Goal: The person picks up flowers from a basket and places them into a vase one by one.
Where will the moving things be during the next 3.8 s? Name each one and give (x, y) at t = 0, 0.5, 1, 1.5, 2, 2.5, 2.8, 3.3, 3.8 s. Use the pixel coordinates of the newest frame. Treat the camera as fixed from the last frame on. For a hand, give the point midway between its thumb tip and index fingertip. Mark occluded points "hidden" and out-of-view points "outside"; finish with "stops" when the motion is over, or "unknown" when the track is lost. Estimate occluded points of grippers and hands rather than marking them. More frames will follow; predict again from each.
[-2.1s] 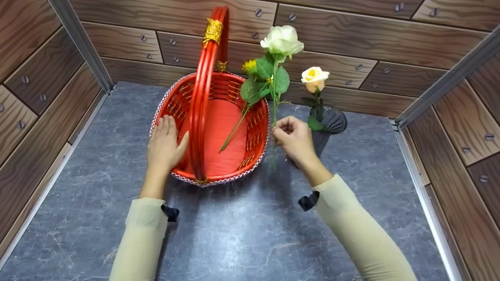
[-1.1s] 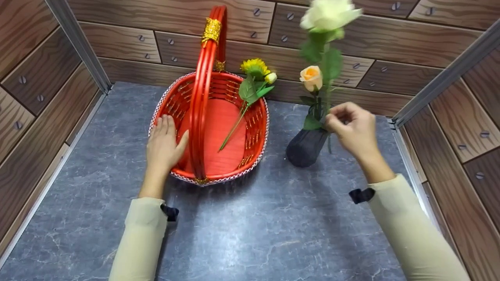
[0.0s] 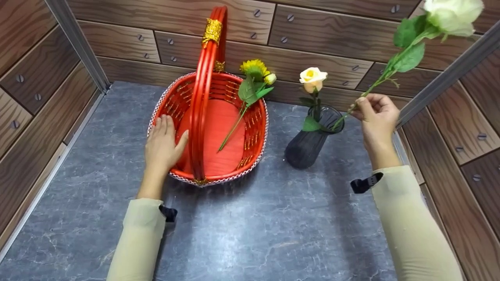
white rose: (409, 50) (365, 53) (338, 60) (341, 93) (333, 95) stops
right hand: (364, 104) (342, 112) (333, 120) (336, 122) (313, 122) (277, 125) (267, 125) (253, 123) (251, 122)

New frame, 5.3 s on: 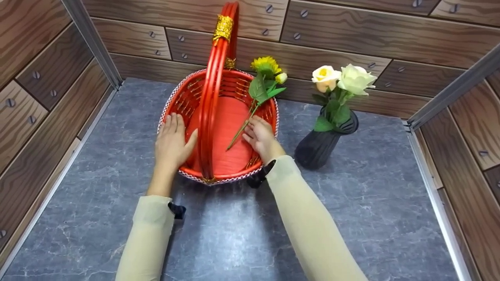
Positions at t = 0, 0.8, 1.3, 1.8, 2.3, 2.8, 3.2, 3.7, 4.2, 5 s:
pale yellow tulip: (258, 105) (259, 107) (260, 105) (267, 103) (282, 101) (290, 101) (291, 96) (316, 96) (354, 98) (410, 85)
right hand: (259, 121) (258, 122) (258, 120) (266, 122) (279, 124) (287, 129) (289, 128) (308, 127) (342, 126) (385, 110)

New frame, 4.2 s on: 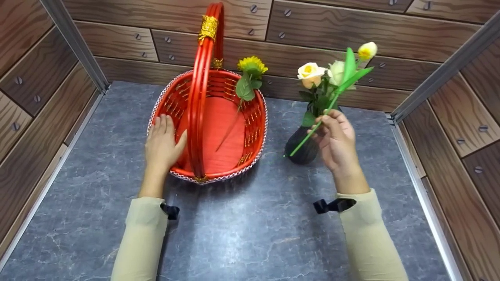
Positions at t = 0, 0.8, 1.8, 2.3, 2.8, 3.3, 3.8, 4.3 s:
pale yellow tulip: (337, 93) (389, 79) (381, 78) (372, 78) (357, 76) (361, 83) (357, 93) (346, 106)
right hand: (328, 120) (368, 104) (361, 107) (352, 105) (346, 107) (347, 106) (346, 114) (353, 113)

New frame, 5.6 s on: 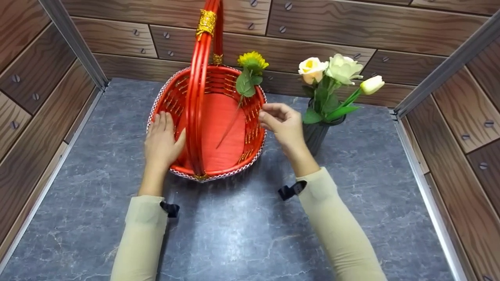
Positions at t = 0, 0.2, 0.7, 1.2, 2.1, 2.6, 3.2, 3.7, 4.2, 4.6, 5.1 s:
right hand: (268, 116) (261, 117) (248, 116) (243, 115) (247, 114) (247, 114) (246, 114) (245, 116) (244, 115) stops

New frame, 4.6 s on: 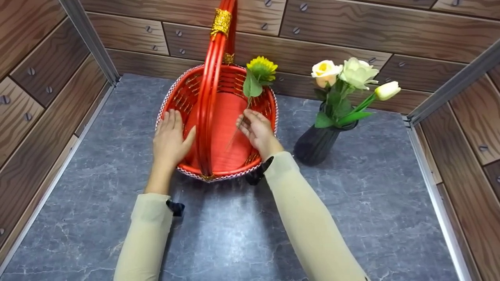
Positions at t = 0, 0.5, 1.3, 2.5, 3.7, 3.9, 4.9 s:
yellow sunflower: (253, 88) (253, 92) (261, 89) (287, 85) (344, 80) (354, 78) (453, 81)
right hand: (252, 115) (250, 117) (260, 114) (286, 120) (331, 125) (340, 122) (398, 105)

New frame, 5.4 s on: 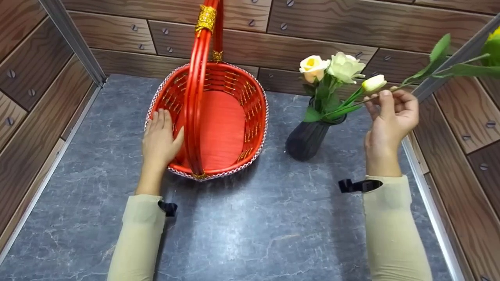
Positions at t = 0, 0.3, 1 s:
yellow sunflower: (437, 72) (418, 74) (392, 82)
right hand: (389, 96) (372, 100) (361, 105)

